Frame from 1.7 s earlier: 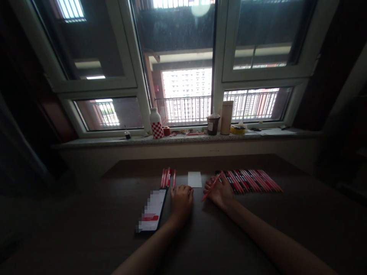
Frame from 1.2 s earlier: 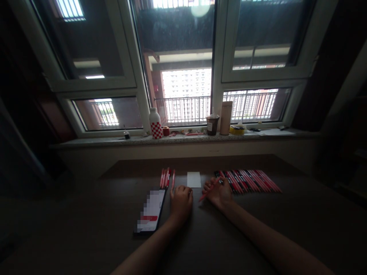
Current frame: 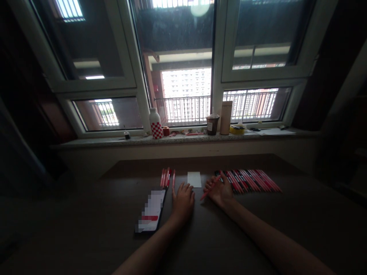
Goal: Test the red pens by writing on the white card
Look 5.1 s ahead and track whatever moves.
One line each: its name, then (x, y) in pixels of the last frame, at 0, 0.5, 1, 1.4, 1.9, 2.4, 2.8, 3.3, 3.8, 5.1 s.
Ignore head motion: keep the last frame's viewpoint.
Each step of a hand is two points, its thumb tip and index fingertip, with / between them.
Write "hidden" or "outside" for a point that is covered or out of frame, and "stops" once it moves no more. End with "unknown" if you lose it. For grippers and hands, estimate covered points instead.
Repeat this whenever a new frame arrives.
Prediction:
red pen: (210, 188) (211, 186) (212, 182) (209, 182) (210, 185) (211, 181) (209, 183) (209, 183) (209, 183) (212, 179)
white card: (194, 180) (194, 181) (192, 183) (192, 184) (193, 189) (195, 193) stops
left hand: (192, 193)/(194, 187) (193, 195)/(195, 190) (192, 194)/(195, 192) (194, 195)/(195, 193) (195, 195)/(196, 194) (196, 197)/(197, 198) stops
right hand: (221, 172)/(218, 183) (209, 181)/(211, 177) (213, 173)/(212, 175) (203, 182)/(207, 181) (203, 186)/(201, 182) (203, 186)/(203, 186) (204, 189)/(202, 189) (203, 190)/(201, 189) (204, 190)/(202, 189) (205, 188)/(204, 189)

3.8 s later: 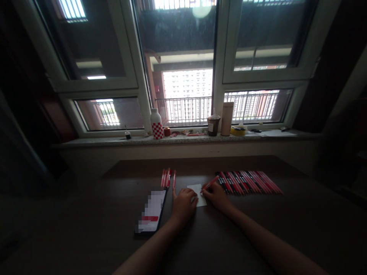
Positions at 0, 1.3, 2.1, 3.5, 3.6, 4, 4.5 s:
red pen: (210, 184) (212, 180) (217, 179) (210, 183) (210, 183) (210, 184) (208, 181)
white card: (197, 196) (197, 195) (197, 191) (195, 183) stops
left hand: (197, 198)/(198, 198) (197, 198)/(198, 197) (199, 199)/(199, 194) (195, 196)/(197, 192) (195, 196)/(197, 192) (195, 196)/(196, 191) (195, 196)/(196, 188)
right hand: (204, 191)/(202, 190) (206, 189)/(205, 190) (209, 181)/(207, 183) (206, 188)/(216, 170) (206, 189)/(216, 170) (206, 189)/(215, 170) (205, 187)/(209, 175)

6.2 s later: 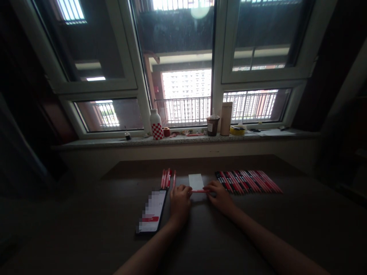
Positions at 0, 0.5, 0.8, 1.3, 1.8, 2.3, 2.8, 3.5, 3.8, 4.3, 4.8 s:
red pen: (201, 191) (200, 192) (205, 182) (215, 180) stops
red pen: (174, 180) (174, 180) (174, 180) (174, 180) (174, 180) (174, 180) (174, 180) (174, 180) (174, 179) (177, 179) (182, 180)
left hand: (189, 192)/(192, 192) (189, 192)/(190, 184) (193, 196)/(193, 185) (198, 198)/(200, 194) (197, 199)/(200, 194) (197, 199)/(200, 194) (196, 198)/(199, 194) (191, 194)/(183, 184) stops
right hand: (208, 192)/(203, 190) (208, 193)/(203, 192) (211, 187)/(209, 185) (218, 184)/(216, 181) (219, 184)/(218, 184) (219, 185)/(217, 181) (219, 186)/(217, 184) (210, 190)/(205, 187) (204, 194)/(199, 191) stops

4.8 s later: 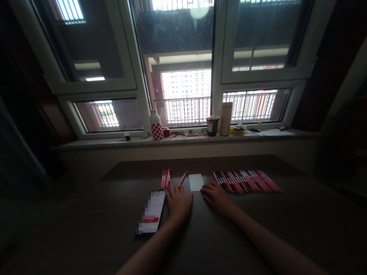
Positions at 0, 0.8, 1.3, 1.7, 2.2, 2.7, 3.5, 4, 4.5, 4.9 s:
red pen: (182, 180) (185, 183) (189, 182) (195, 184) (197, 191) stops
left hand: (191, 193)/(181, 185) (184, 191)/(187, 189) (185, 190)/(188, 187) (186, 191)/(192, 188) (188, 194)/(194, 190) (194, 194)/(195, 191) (194, 195)/(196, 195) (193, 195)/(196, 196) (190, 194)/(194, 196) (191, 193)/(194, 192)
right hand: (204, 195)/(200, 191) (204, 195)/(199, 191) (204, 195)/(199, 187) (208, 190)/(201, 181) (204, 192)/(201, 189) stops

